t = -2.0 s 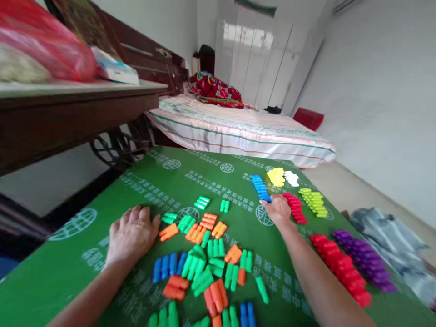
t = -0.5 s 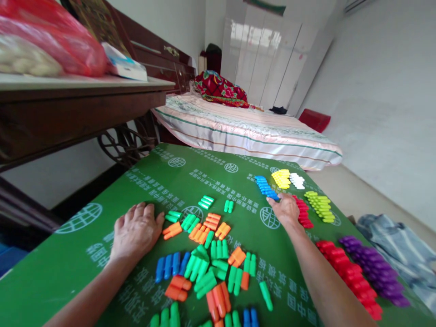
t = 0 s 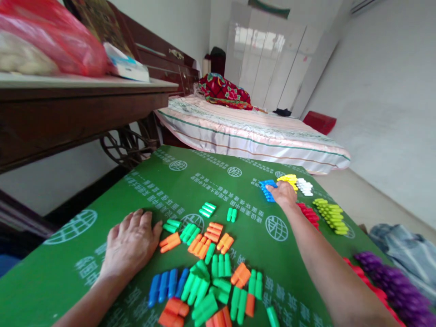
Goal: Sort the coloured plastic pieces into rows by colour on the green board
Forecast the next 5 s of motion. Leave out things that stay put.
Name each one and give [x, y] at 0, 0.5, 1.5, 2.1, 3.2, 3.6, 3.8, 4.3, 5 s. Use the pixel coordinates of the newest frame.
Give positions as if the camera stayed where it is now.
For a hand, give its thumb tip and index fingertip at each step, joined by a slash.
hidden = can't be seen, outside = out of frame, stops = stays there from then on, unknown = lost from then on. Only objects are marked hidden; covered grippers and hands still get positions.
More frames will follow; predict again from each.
blue three-prong plastic piece: hidden hidden hidden hidden [260, 177] [255, 170] [254, 189] [262, 240] [258, 240]
left hand: [158, 223]/[149, 215] [158, 223]/[148, 215] [158, 224]/[147, 215] [159, 223]/[147, 215] [160, 223]/[148, 216] [160, 224]/[148, 216] [160, 224]/[148, 216] [161, 225]/[152, 217] [160, 211]/[155, 217]
right hand: [268, 185]/[274, 188] [265, 184]/[272, 187] [265, 183]/[271, 186] [265, 184]/[271, 187] [258, 177]/[260, 176] [254, 174]/[253, 170] [252, 194]/[249, 189] [260, 245]/[254, 239] [257, 243]/[253, 234]

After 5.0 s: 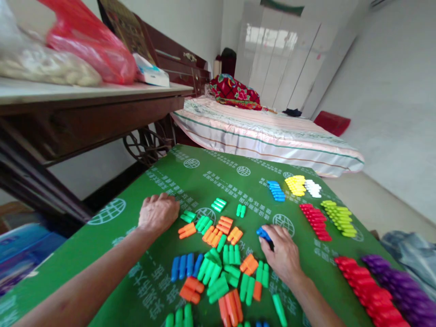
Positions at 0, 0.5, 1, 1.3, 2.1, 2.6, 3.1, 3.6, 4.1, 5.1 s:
blue three-prong plastic piece: [183, 267] [183, 267] [183, 267] [183, 267] [204, 234] [279, 180] [277, 179] [276, 181] [282, 217] [284, 217]
left hand: [178, 202]/[172, 208] [197, 186]/[188, 182] [198, 187]/[189, 183] [198, 188]/[189, 183] [196, 184]/[187, 181] stops
right hand: [264, 237]/[261, 229] [265, 240]/[262, 232] [265, 244]/[266, 235] [251, 254]/[249, 244] [202, 240]/[202, 235] [274, 179]/[279, 177] [273, 179]/[278, 176] [271, 182]/[275, 179] [276, 209]/[281, 206] [273, 180]/[281, 176]

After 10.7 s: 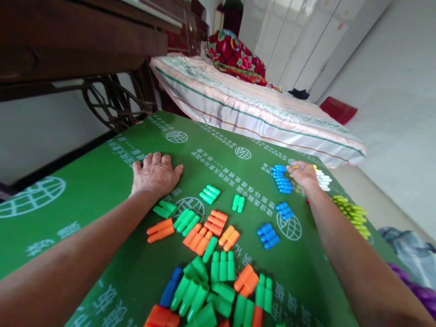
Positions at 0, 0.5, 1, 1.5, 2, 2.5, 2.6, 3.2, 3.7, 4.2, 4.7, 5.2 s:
blue two-prong plastic piece: hidden hidden hidden outside outside [291, 266] [292, 264] [298, 248] [288, 175] [285, 175] stops

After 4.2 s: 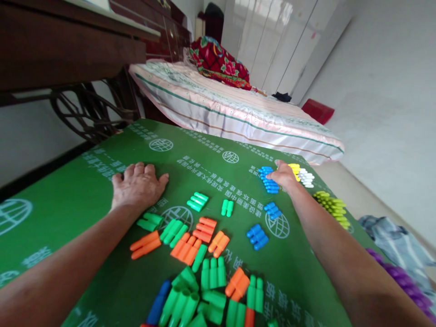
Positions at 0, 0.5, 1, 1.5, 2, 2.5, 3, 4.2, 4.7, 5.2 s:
right hand: [268, 178]/[274, 164] [266, 176]/[275, 165] [269, 170]/[276, 165] [268, 170]/[275, 167] [262, 174]/[275, 166] [264, 178]/[273, 166] [264, 176]/[273, 166] [277, 174]/[279, 177] [272, 221]/[269, 208] [272, 219]/[269, 210]

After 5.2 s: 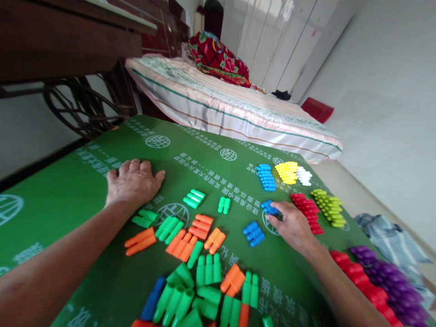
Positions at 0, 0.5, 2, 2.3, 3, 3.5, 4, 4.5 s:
blue three-prong plastic piece: [253, 234] [253, 234] [253, 234] [253, 234] [253, 234] [255, 233] [274, 201] [273, 184]
blue three-prong plastic piece: [270, 209] [277, 166] [268, 173] stops
right hand: [269, 216]/[266, 208] [272, 171]/[275, 167] [266, 175]/[268, 171] [265, 174]/[268, 171] [277, 176]/[276, 179] [252, 244]/[249, 229] [269, 207]/[271, 197] [268, 183]/[276, 173]

